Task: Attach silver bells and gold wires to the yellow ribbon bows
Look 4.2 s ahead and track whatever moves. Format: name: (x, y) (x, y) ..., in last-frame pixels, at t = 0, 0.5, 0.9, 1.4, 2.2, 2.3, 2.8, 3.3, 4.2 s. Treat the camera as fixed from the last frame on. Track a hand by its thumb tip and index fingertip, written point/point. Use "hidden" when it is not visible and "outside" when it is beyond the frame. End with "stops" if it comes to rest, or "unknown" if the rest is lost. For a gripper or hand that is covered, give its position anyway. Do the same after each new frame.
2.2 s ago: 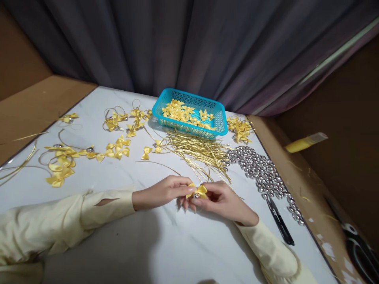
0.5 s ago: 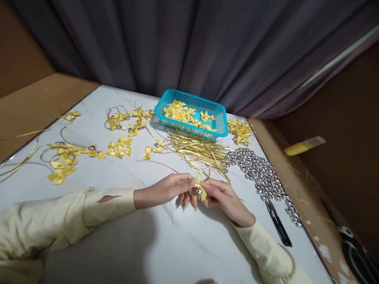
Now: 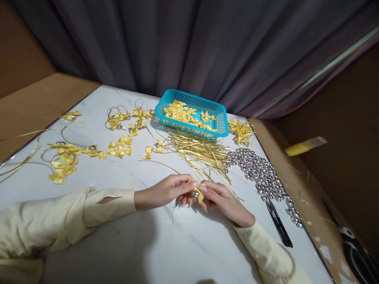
yellow ribbon bow with silver bell: (198, 192) (198, 192) (198, 193) (198, 202) (198, 192) (200, 190) (202, 176) (197, 182) (192, 173)
left hand: (199, 184)/(194, 196) (199, 183)/(193, 195) (200, 185)/(193, 196) (200, 192)/(191, 203) (199, 181)/(194, 196) (201, 187)/(195, 196) (195, 186)/(197, 172) (196, 178)/(193, 191) (191, 172)/(192, 183)
right hand: (198, 186)/(202, 202) (192, 205)/(196, 201) (197, 198)/(199, 210) (198, 200)/(208, 213) (201, 192)/(208, 209) (203, 190)/(211, 207) (204, 183)/(206, 195) (190, 205)/(190, 210) (252, 182)/(258, 194)

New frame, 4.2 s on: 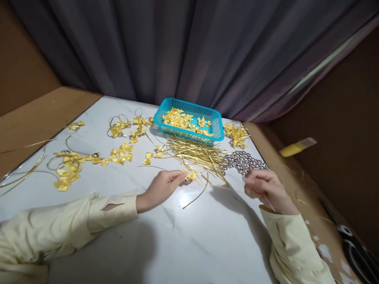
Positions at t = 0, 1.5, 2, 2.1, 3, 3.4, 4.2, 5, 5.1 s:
thin gold wire: (261, 194) (195, 191) (194, 186) (197, 185) (202, 182) (202, 187) (199, 199) (199, 212) (199, 211)
left hand: (189, 175)/(190, 186) (197, 183)/(199, 190) (194, 182)/(193, 185) (195, 182)/(194, 186) (190, 182)/(196, 177) (192, 180)/(194, 185) (192, 204)/(192, 203) (197, 215)/(194, 217) (197, 213)/(194, 217)
right hand: (245, 182)/(250, 193) (201, 203)/(194, 202) (198, 202)/(193, 194) (198, 200)/(196, 189) (206, 188)/(208, 190) (209, 187)/(210, 191) (206, 204)/(205, 204) (201, 208)/(199, 205) (201, 209)/(199, 206)

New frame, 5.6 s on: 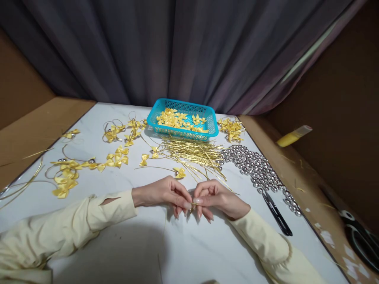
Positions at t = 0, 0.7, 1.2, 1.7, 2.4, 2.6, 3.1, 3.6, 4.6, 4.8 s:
thin gold wire: (193, 204) (194, 209) (192, 212) (192, 215) stops
left hand: (191, 207)/(192, 206) (190, 214)/(189, 217) (188, 217)/(188, 220) (190, 220)/(189, 225) (190, 219)/(187, 222) (191, 222)/(187, 225) (189, 223)/(185, 227) (187, 222)/(185, 227) (189, 221)/(183, 226) (189, 222)/(186, 224)
right hand: (196, 201)/(197, 204) (195, 203)/(197, 212) (197, 213)/(196, 216) (196, 215)/(197, 218) (194, 216)/(193, 223) (194, 219)/(193, 225) (196, 227)/(191, 223) (193, 221)/(193, 222) (191, 218)/(192, 225) (192, 216)/(193, 223)

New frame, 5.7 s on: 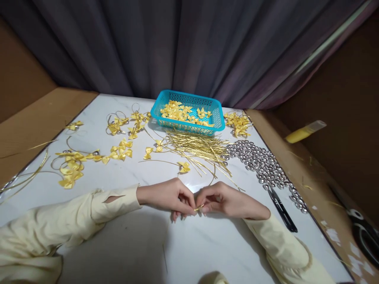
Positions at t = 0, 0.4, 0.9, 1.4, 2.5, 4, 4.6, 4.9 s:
yellow ribbon bow with silver bell: (184, 167) (184, 167) (184, 167) (184, 167) (184, 167) (185, 166) (197, 163) (200, 161)
thin gold wire: (198, 208) (197, 210) (197, 213) (196, 190) (195, 179) (202, 176) (202, 167) (202, 169)
left hand: (197, 216)/(192, 218) (196, 216)/(192, 218) (195, 217)/(192, 221) (196, 194)/(195, 199) (183, 172)/(192, 172) (181, 169)/(185, 167) (195, 162)/(200, 168) (200, 161)/(201, 161)
right hand: (200, 211)/(197, 214) (200, 211)/(199, 218) (198, 214)/(197, 221) (201, 191)/(195, 197) (203, 181)/(205, 191) (209, 180)/(212, 186) (205, 169)/(203, 175) (205, 171)/(204, 177)

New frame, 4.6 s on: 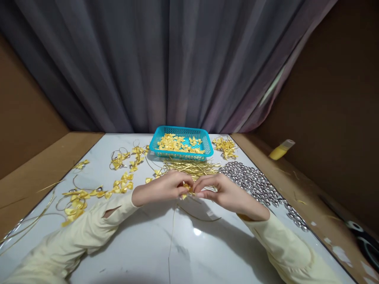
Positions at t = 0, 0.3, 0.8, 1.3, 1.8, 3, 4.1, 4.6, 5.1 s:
yellow ribbon bow with silver bell: (187, 190) (189, 189) (193, 192) (197, 192) (198, 191) (203, 197) (207, 196) (207, 195) (202, 185)
thin gold wire: (193, 193) (194, 195) (197, 192) (200, 189) (201, 188) (204, 191) hidden hidden hidden
left hand: (188, 189)/(193, 194) (192, 188)/(193, 187) (192, 186)/(197, 189) (195, 190)/(201, 193) (198, 184)/(196, 191) (201, 194)/(194, 205) (202, 196)/(197, 206) (202, 194)/(197, 205) (199, 183)/(196, 192)
right hand: (196, 194)/(195, 200) (196, 196)/(196, 202) (197, 192)/(196, 198) (205, 192)/(199, 199) (209, 192)/(202, 200) (213, 198)/(205, 202) (212, 196)/(210, 195) (206, 193)/(209, 185) (200, 193)/(198, 202)

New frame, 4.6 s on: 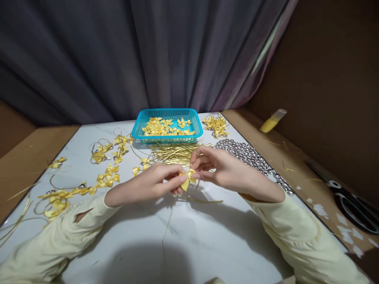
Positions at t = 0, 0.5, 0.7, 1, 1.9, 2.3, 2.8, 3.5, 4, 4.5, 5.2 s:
yellow ribbon bow with silver bell: (189, 178) (183, 168) (181, 168) (179, 166) (175, 164) (175, 168) (176, 175) (182, 196) (182, 194) (183, 194) (184, 180)
thin gold wire: hidden hidden (180, 178) (184, 180) (204, 159) (241, 149) (274, 136) (238, 129) (218, 144) (201, 156) (207, 180)
left hand: (187, 178)/(183, 189) (182, 166)/(181, 176) (180, 167)/(180, 175) (177, 166)/(178, 175) (175, 163)/(171, 174) (177, 167)/(170, 179) (179, 173)/(170, 183) (181, 190)/(175, 202) (182, 187)/(176, 200) (183, 187)/(176, 199) (184, 175)/(179, 186)
right hand: (192, 175)/(195, 167) (184, 177)/(184, 186) (182, 176)/(183, 183) (191, 173)/(187, 177) (216, 156)/(232, 167) (255, 138)/(267, 159) (323, 113)/(303, 124) (255, 123)/(245, 116) (217, 151)/(201, 132) (208, 149)/(200, 146) (225, 195)/(224, 211)

